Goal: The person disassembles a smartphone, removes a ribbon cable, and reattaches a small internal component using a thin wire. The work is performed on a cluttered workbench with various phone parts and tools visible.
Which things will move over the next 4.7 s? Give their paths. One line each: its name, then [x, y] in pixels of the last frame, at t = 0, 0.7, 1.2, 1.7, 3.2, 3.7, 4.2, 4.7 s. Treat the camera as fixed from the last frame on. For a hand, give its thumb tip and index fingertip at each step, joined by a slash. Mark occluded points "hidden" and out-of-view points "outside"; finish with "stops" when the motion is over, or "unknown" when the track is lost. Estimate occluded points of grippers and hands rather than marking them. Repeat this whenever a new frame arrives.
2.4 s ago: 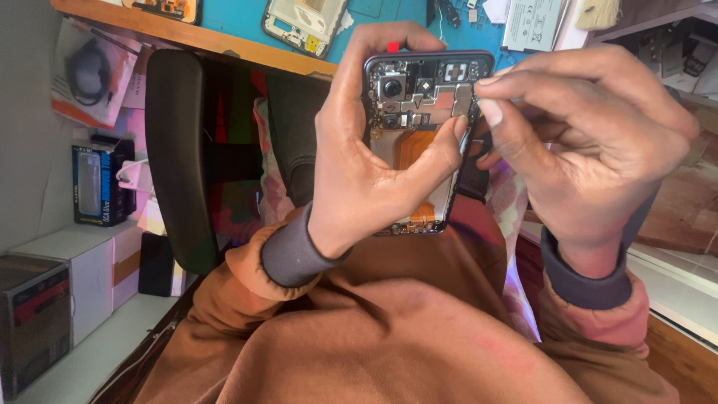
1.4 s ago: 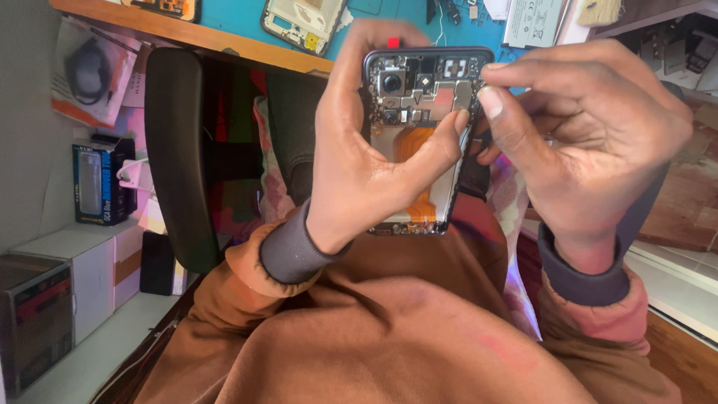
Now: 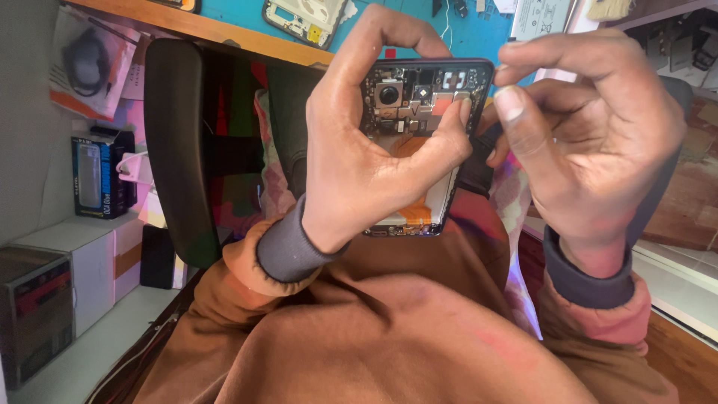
opened smartphone with exposed circuit board and orange ribbon cable: [418, 146] [417, 148] [415, 147] [420, 147] [446, 161] [448, 131] outside outside
left hand: [462, 107]/[428, 74] [458, 105]/[429, 62] [459, 114]/[426, 57] [448, 124]/[429, 60] [466, 142]/[472, 93] [482, 117]/[469, 55] outside outside
right hand: [505, 91]/[525, 56] [492, 100]/[500, 91] [494, 102]/[509, 77] [498, 106]/[510, 90] [521, 136]/[531, 95] [515, 97]/[514, 70] outside outside

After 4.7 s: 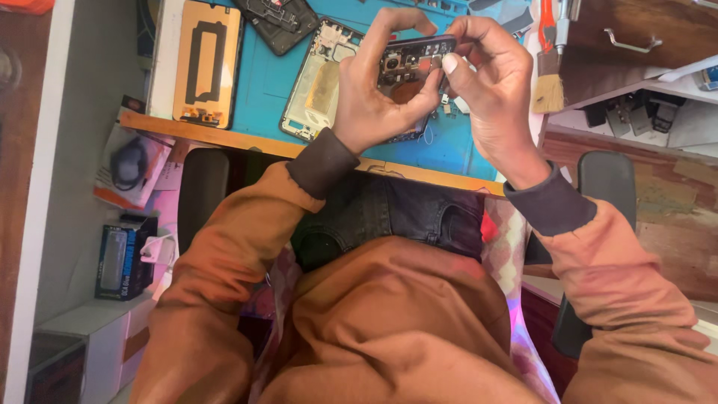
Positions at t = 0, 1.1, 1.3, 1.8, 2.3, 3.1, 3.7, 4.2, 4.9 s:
opened smartphone with exposed circuit board and orange ribbon cable: [406, 90] [403, 88] [403, 88] [403, 89] [400, 86] [389, 88] [388, 97] [384, 102] [383, 105]
right hand: [447, 60]/[449, 38] [442, 55]/[442, 30] [440, 56]/[441, 34] [439, 56]/[439, 31] [437, 48]/[436, 27] [422, 90]/[433, 36] [420, 108]/[425, 51] [414, 112]/[421, 59] [409, 112]/[419, 58]

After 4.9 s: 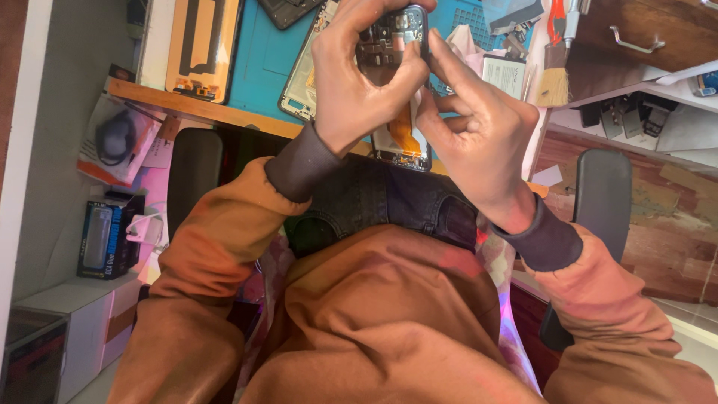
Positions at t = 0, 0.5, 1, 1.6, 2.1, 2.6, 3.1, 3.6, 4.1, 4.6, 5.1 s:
opened smartphone with exposed circuit board and orange ribbon cable: [396, 85] [394, 90] [395, 88] [395, 89] [393, 92] [394, 95] [394, 91] [396, 86] [435, 80] [433, 83] [431, 74]
left hand: [409, 49]/[418, 5] [410, 60]/[413, 13] [408, 61]/[417, 8] [410, 65]/[415, 16] [411, 61]/[414, 12] [393, 67]/[403, 25] [404, 48]/[421, 12] [410, 52]/outside [452, 46]/outside [453, 49]/outside [456, 25]/outside
right hand: [422, 96]/[439, 36] [420, 106]/[431, 47] [424, 105]/[435, 46] [422, 105]/[434, 48] [421, 111]/[430, 52] [421, 104]/[426, 47] [424, 95]/[439, 37] [426, 98]/[432, 39] [452, 86]/[473, 12] [453, 93]/[470, 24] [464, 89]/[492, 23]

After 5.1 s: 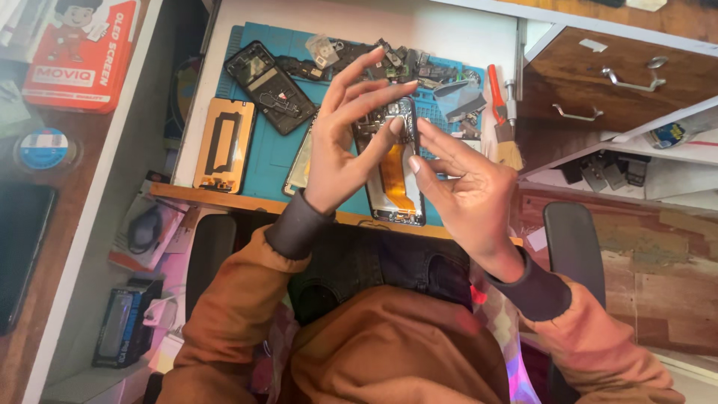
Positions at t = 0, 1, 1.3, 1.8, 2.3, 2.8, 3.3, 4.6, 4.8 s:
opened smartphone with exposed circuit board and orange ribbon cable: [389, 157] [388, 162] [387, 163] [387, 165] [396, 173] [392, 174] stops
left hand: [399, 125]/[408, 88] [401, 131]/[407, 95] [399, 132]/[407, 97] [397, 133]/[405, 101] [411, 139]/[416, 105] [400, 144]/[411, 107] [400, 144]/[409, 109] stops

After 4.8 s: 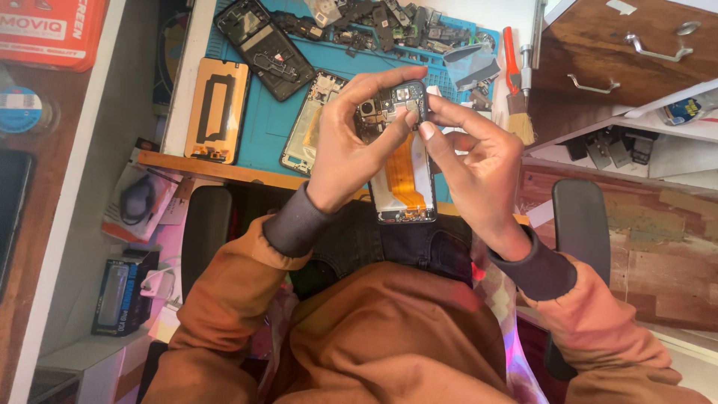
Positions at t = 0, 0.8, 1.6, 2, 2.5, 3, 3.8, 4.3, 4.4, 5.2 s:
left hand: [411, 116]/[418, 73] [405, 117]/[415, 77] [406, 123]/[416, 82] [411, 128]/[420, 83] [409, 128]/[416, 83] [418, 124]/[423, 84] [417, 125]/[421, 90] [415, 123]/[419, 86] [413, 126]/[419, 87] [411, 132]/[414, 94]
right hand: [427, 132]/[430, 96] [423, 132]/[427, 97] [426, 132]/[427, 103] [423, 132]/[426, 105] [424, 132]/[427, 104] [429, 131]/[428, 108] [428, 134]/[425, 112] [429, 134]/[427, 110] [430, 134]/[429, 110] [422, 135]/[421, 111]

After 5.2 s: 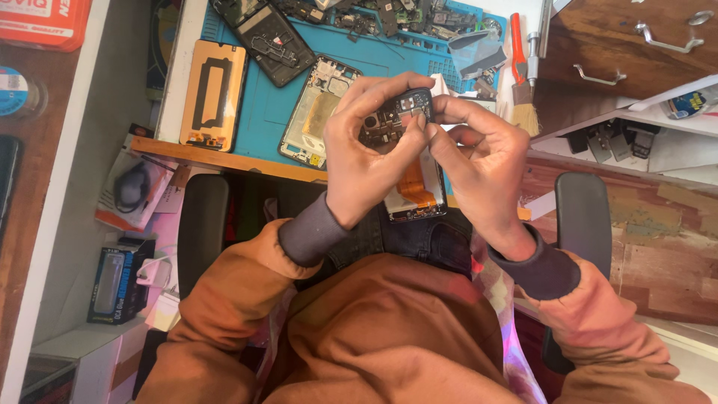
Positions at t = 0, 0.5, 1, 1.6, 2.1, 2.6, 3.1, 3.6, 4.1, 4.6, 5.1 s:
left hand: [418, 124]/[422, 83] [412, 120]/[420, 84] [418, 113]/[422, 83] [419, 115]/[422, 90] [414, 105]/[418, 72] [413, 108]/[420, 72] [416, 119]/[422, 75] [411, 130]/[415, 74] [414, 136]/[420, 79] stops
right hand: [428, 126]/[428, 102] [427, 128]/[428, 101] [428, 129]/[428, 104] [429, 133]/[432, 105] [433, 129]/[431, 96] [435, 135]/[437, 93] [437, 135]/[442, 99] [434, 144]/[439, 97] [435, 145]/[442, 100] stops

